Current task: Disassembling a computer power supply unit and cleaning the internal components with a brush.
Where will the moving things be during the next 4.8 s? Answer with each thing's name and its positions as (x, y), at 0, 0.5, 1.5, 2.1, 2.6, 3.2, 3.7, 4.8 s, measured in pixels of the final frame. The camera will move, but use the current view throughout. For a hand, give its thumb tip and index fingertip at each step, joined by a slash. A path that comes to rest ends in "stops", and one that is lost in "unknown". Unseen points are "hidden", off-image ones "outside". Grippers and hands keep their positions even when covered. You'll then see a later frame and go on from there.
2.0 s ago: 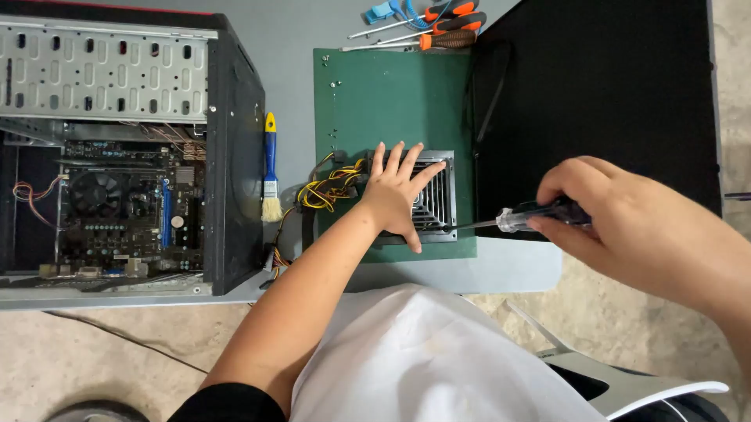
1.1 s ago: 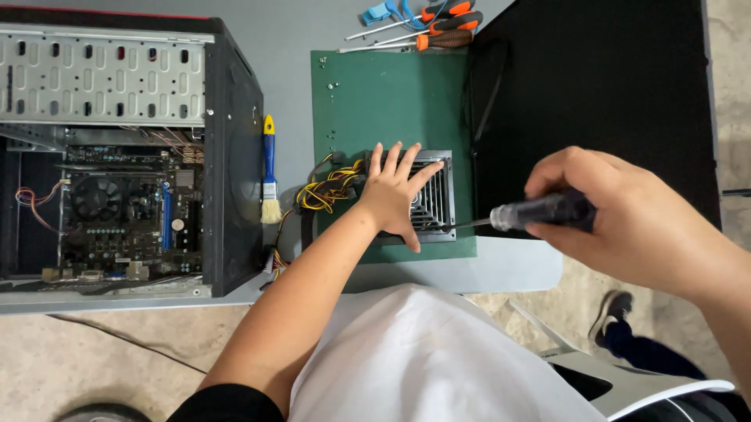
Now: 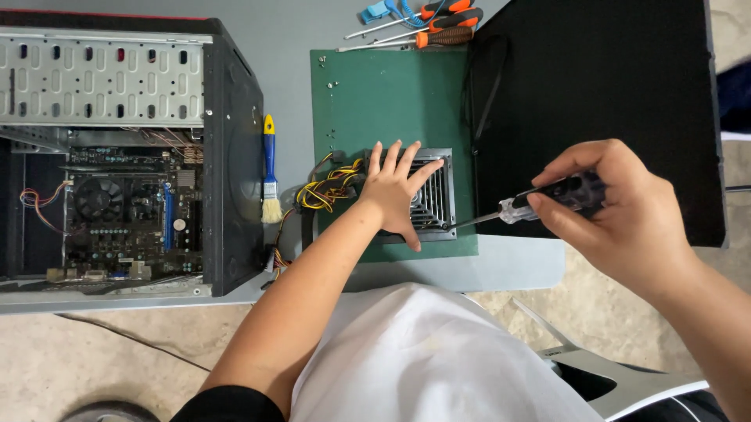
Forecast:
screwdriver with clear dark handle: (535, 204) (530, 207) (523, 213) (543, 212) (582, 218) (595, 230) (586, 229) (477, 231)
small metal screw: (448, 227) (448, 225) (449, 226) (449, 225) (449, 213) (403, 159) (355, 103) hidden
left hand: (416, 253)/(439, 161) (416, 253)/(439, 161) (416, 251)/(439, 161) (416, 252)/(439, 161) (445, 232)/(451, 225) (452, 220)/(444, 217) (349, 96)/(361, 107) (341, 173)/(335, 196)
right hand: (535, 200)/(553, 174) (532, 220)/(544, 186) (520, 232)/(521, 181) (547, 224)/(552, 171) (586, 221)/(623, 178) (618, 229)/(663, 202) (606, 231)/(653, 207) (495, 225)/(520, 201)

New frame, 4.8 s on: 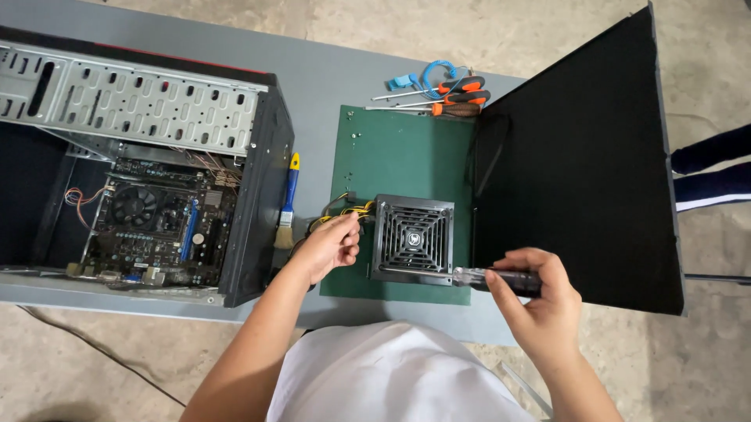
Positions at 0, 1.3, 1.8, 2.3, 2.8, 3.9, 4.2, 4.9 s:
screwdriver with clear dark handle: (474, 278) (409, 265) (412, 234) (419, 245) (417, 257) (418, 249) (418, 246) (425, 240)
left hand: (358, 214)/(350, 234) (383, 253)/(359, 267) (383, 254)/(353, 262) (384, 254)/(351, 260) stops
right hand: (490, 275)/(513, 257) (409, 280)/(422, 269) (396, 239)/(413, 217) (416, 254)/(431, 236) (442, 267)/(409, 245) (437, 263)/(403, 226) (416, 262)/(411, 226) (414, 262)/(432, 231)

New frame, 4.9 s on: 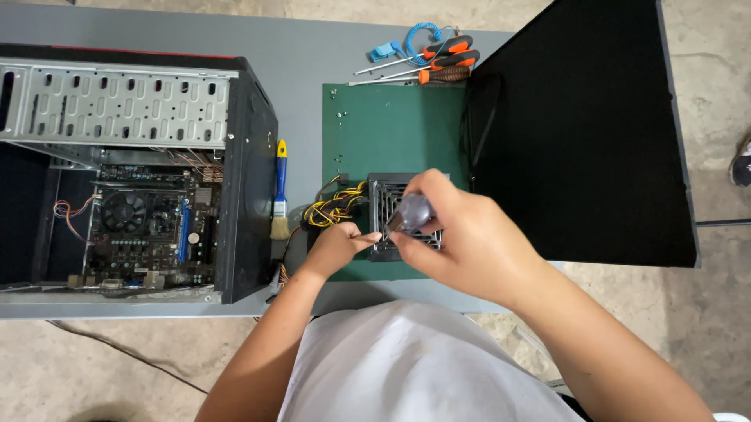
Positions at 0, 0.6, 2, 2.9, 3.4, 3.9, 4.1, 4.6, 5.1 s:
screwdriver with clear dark handle: (407, 218) (427, 218) (430, 217) (420, 243) (417, 218) (458, 213) (502, 215) (575, 201) (547, 195)
left hand: (379, 236)/(343, 240) (379, 235)/(360, 249) (401, 242)/(399, 238) (386, 248)/(389, 255) (404, 245)/(380, 248) (410, 248)/(400, 236) (383, 250)/(382, 245) (382, 252)/(375, 251) (376, 253)/(370, 250)
right hand: (398, 242)/(414, 207) (416, 239)/(438, 214) (422, 230)/(445, 204) (392, 257)/(410, 210) (407, 236)/(415, 193) (446, 224)/(467, 177) (504, 219)/(541, 173) (580, 198)/(628, 170) (558, 186)/(599, 166)

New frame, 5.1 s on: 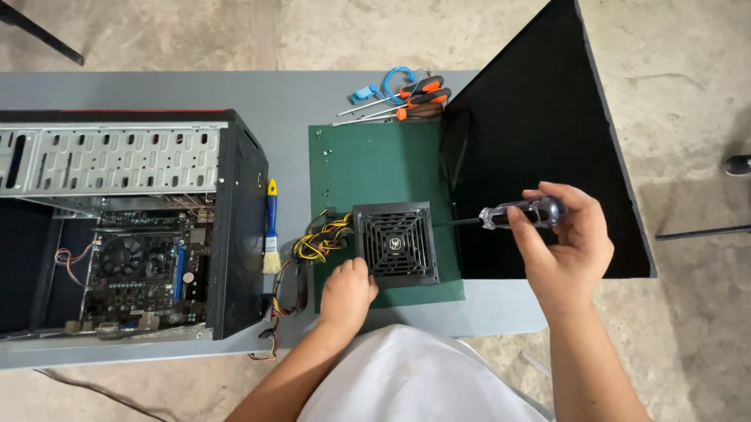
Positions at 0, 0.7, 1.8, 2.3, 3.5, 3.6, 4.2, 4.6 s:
screwdriver with clear dark handle: (505, 217) (478, 244) (491, 203) (458, 195) (465, 188) (466, 188) (473, 183) (473, 183)
left hand: (366, 282)/(360, 278) (360, 262)/(356, 272) (375, 262)/(381, 263) (448, 208)/(448, 193) (454, 201)/(449, 199) (456, 203)/(448, 201) (467, 202)/(459, 191) (466, 208)/(463, 186)
right hand: (514, 208)/(546, 189) (483, 241)/(516, 215) (503, 195)/(529, 178) (445, 197)/(454, 178) (451, 182)/(464, 171) (453, 181)/(464, 172) (462, 176)/(474, 167) (461, 176)/(475, 169)

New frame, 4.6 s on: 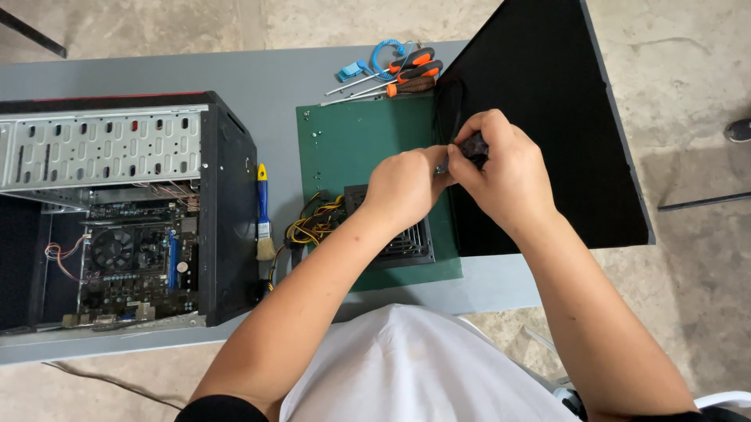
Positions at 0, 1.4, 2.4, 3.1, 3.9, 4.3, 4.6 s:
screwdriver with clear dark handle: (462, 152) (445, 160) (435, 143) (438, 133) (435, 119) (447, 132) (435, 133)
left hand: (457, 180)/(454, 157) (455, 178)/(444, 163) (443, 173)/(438, 144) (446, 172)/(436, 150) (441, 161)/(428, 148) (451, 161)/(431, 152) (443, 166)/(438, 154)
right hand: (450, 146)/(464, 137) (463, 163)/(459, 169) (445, 149)/(439, 138) (430, 160)/(426, 122) (425, 145)/(438, 110) (430, 145)/(456, 110) (441, 155)/(432, 108)

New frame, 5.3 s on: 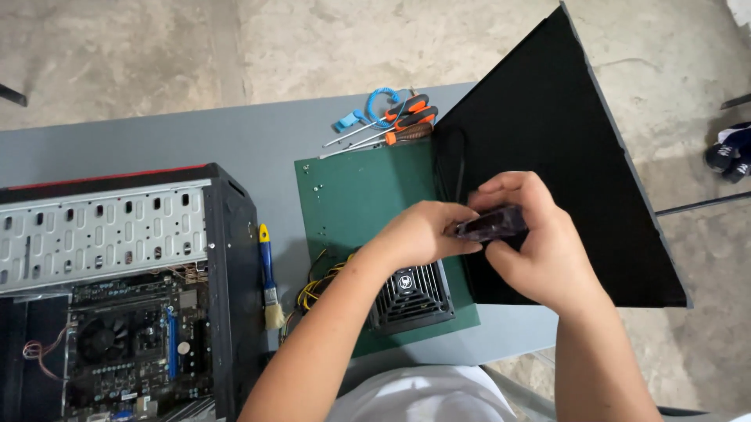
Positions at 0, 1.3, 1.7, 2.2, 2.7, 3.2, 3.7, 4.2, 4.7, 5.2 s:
screwdriver with clear dark handle: (481, 226) (490, 223) (524, 229) (563, 244) (574, 249) (586, 259) (476, 250) (420, 237) (420, 231) (396, 250)
left hand: (477, 247)/(482, 233) (489, 245)/(460, 230) (496, 256)/(479, 229) (433, 244)/(425, 248) (429, 243)/(417, 245) (428, 220)/(429, 230) (385, 246)/(385, 246) (393, 257)/(389, 246) (391, 255)/(389, 246) (385, 262)/(381, 259)
right hand: (504, 245)/(487, 194) (483, 210)/(515, 179) (526, 204)/(568, 188) (566, 213)/(620, 201) (584, 215)/(640, 210) (595, 228)/(656, 225) (478, 223)/(502, 209) (414, 203)/(420, 193) (413, 197)/(418, 186) (390, 263)/(391, 262)

